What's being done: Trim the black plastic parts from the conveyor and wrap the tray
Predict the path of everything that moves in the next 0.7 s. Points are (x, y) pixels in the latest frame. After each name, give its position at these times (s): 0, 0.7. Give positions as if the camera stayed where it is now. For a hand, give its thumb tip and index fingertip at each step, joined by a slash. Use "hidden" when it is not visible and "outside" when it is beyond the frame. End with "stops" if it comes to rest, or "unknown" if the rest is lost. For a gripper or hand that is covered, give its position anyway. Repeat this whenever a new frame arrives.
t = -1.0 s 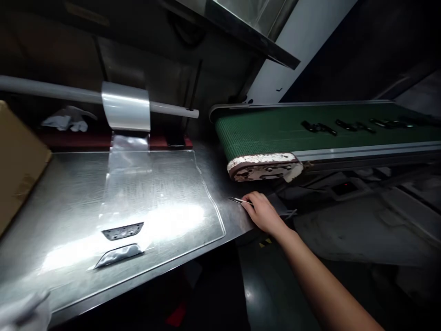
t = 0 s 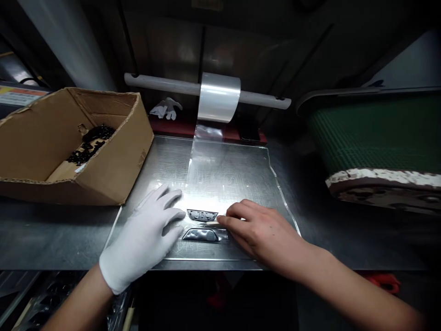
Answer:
black trapezoid plastic part: (201, 235) (212, 236)
thin metal trimming knife: (216, 222) (349, 226)
left hand: (184, 224)/(186, 222) (199, 236)/(210, 234)
right hand: (230, 225)/(217, 221) (334, 228)/(323, 213)

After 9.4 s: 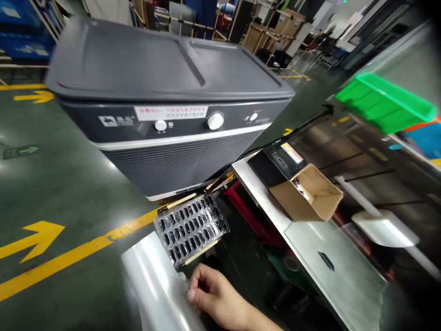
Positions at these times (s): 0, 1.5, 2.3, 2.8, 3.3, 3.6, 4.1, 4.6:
right hand: (186, 306)/(194, 293) (216, 200)/(217, 200) (221, 201)/(222, 199) (216, 211)/(217, 206) unknown

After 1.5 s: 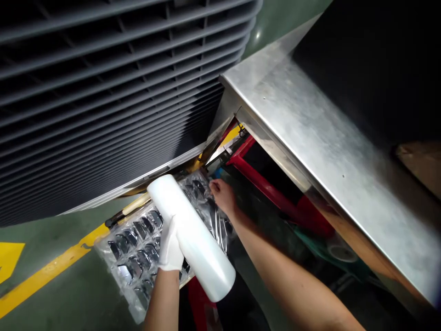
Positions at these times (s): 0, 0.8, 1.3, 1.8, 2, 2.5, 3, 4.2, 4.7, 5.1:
large roll of stretch film: (192, 237) (196, 232) (199, 228) (201, 226) (201, 226) (204, 225) (203, 230) (167, 253) (158, 261) (149, 268)
right hand: (208, 184)/(209, 183) (218, 183)/(220, 178) (211, 202)/(211, 192) unknown

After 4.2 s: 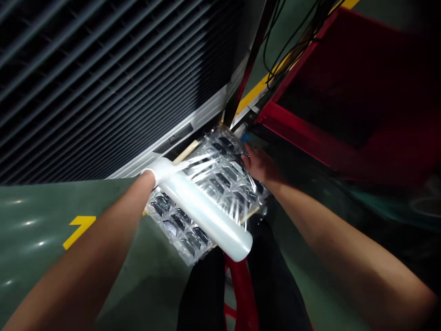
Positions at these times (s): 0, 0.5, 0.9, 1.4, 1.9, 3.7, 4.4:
large roll of stretch film: (203, 210) (196, 216) (189, 221) (181, 228) (184, 229) (186, 228) (178, 236)
right hand: (242, 155)/(243, 144) (240, 158)/(242, 148) (241, 157)/(242, 146) (240, 157)/(242, 146) (247, 155)/(251, 143) (225, 281)/(219, 270) (210, 285)/(204, 274)

